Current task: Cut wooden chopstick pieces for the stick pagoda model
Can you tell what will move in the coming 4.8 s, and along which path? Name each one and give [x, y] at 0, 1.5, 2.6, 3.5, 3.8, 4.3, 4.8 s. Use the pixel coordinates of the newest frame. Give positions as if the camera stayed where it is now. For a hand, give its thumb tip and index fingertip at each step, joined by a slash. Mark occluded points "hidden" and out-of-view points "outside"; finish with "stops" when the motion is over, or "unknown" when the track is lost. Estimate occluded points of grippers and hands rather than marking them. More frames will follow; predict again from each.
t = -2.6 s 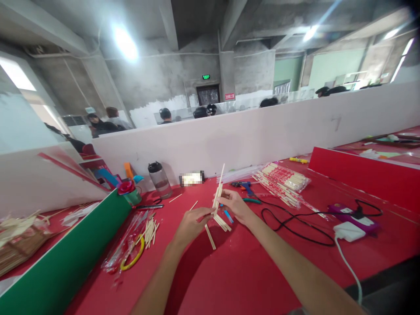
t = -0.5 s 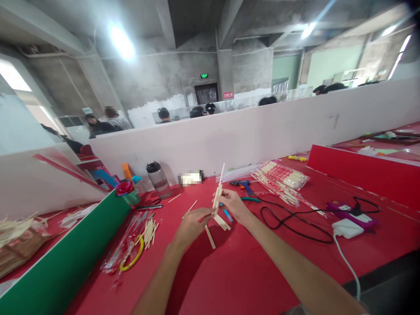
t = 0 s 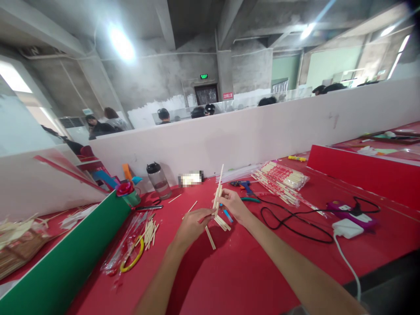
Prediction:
long wooden chopstick: [219, 188] [212, 193] [207, 197] [196, 195] [197, 197] stops
flat strip of short chopstick pieces: [217, 199] [211, 205] [208, 211] [215, 226] [211, 237] stops
blue pen: [227, 215] [227, 215] [227, 215] [227, 215] [227, 215] [221, 208] [216, 193]
left hand: [211, 216]/[216, 212] [206, 205]/[208, 206] [209, 211]/[209, 211] [198, 204]/[198, 206] [197, 205]/[197, 204] [197, 204]/[196, 205] [200, 205]/[199, 208]
right hand: [216, 200]/[216, 198] [211, 205]/[212, 203] [207, 211]/[207, 208] [210, 225]/[207, 213] [213, 221]/[213, 216] [226, 214]/[219, 206] [217, 196]/[216, 195]

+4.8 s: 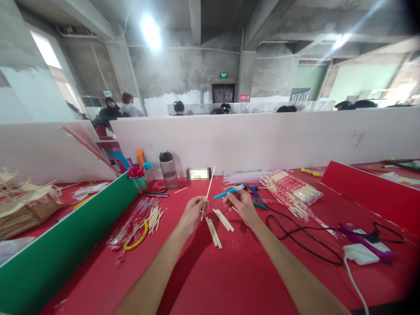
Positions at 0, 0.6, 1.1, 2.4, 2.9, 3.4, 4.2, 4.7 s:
blue pen: [230, 191] [234, 191] [232, 184] [224, 203] [224, 203] [224, 202] [232, 207] [233, 209]
left hand: [209, 200]/[207, 202] [209, 200]/[207, 202] [209, 199]/[207, 201] [212, 202]/[210, 202] [211, 203]/[209, 201] [211, 203]/[209, 201] [213, 204]/[208, 200] [206, 212]/[208, 206]
right hand: [229, 194]/[226, 192] [229, 194]/[225, 192] [233, 189]/[232, 196] [219, 204]/[215, 201] [218, 204]/[214, 201] [219, 203]/[215, 201] [230, 211]/[224, 206] [231, 214]/[227, 211]

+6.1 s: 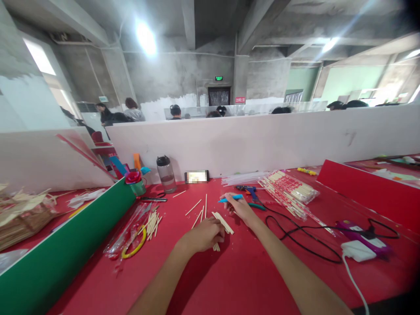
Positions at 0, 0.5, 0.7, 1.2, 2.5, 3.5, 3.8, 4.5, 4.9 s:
long wooden chopstick: [205, 207] [205, 207] [205, 207] [205, 207] [205, 207] [205, 207] [205, 207] [204, 210] [213, 201]
blue pen: [232, 199] [232, 198] [232, 197] [232, 196] [224, 200] [229, 201] [228, 209] [228, 220] [228, 220]
translucent pen cap: [222, 242] [223, 248] [221, 239] [218, 220] [208, 207] hidden hidden hidden hidden
left hand: [221, 239]/[223, 242] [224, 237]/[226, 240] [224, 248]/[229, 245] [223, 223]/[225, 223] [212, 207]/[208, 207] [196, 212]/[197, 211] [197, 214]/[197, 215] [205, 221]/[202, 223] [208, 214]/[208, 218]
right hand: [225, 195]/[222, 201] [226, 196]/[228, 199] [226, 195]/[228, 198] [227, 194]/[229, 196] [223, 199]/[223, 202] [227, 204]/[227, 198] [228, 211]/[227, 207] [225, 210]/[223, 210] [221, 205]/[220, 206]

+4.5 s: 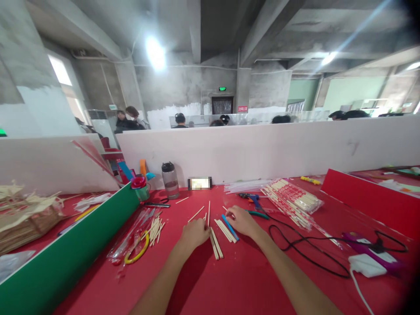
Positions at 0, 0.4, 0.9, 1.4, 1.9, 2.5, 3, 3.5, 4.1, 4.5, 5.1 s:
long wooden chopstick: [209, 215] [218, 206] [229, 208] [231, 209] [231, 210] [232, 207] [233, 205] stops
short wooden chopstick piece: [205, 217] [206, 217] [207, 218] [207, 218] [213, 212] [224, 220] [226, 216] stops
left hand: [209, 228]/[205, 230] [211, 221]/[211, 225] [216, 220]/[215, 226] [205, 224]/[202, 226] [207, 218]/[205, 223] [223, 223]/[218, 229] [224, 227]/[219, 226] stops
right hand: [229, 218]/[227, 217] [224, 212]/[223, 213] [228, 205]/[226, 205] [226, 206]/[227, 209] [226, 207]/[225, 210] [225, 207]/[226, 209] [231, 203]/[229, 205] [231, 203]/[228, 204] [227, 206]/[227, 207] stops

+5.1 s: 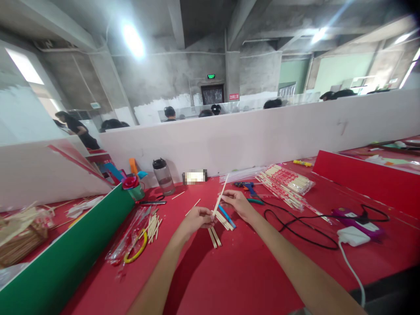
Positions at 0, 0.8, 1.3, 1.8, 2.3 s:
short wooden chopstick piece: [217, 207] [216, 206] [210, 202] [202, 214] [200, 223]
left hand: [218, 218]/[214, 219] [218, 218]/[214, 219] [212, 213]/[208, 215] [201, 221]/[201, 219] [203, 211]/[205, 211]

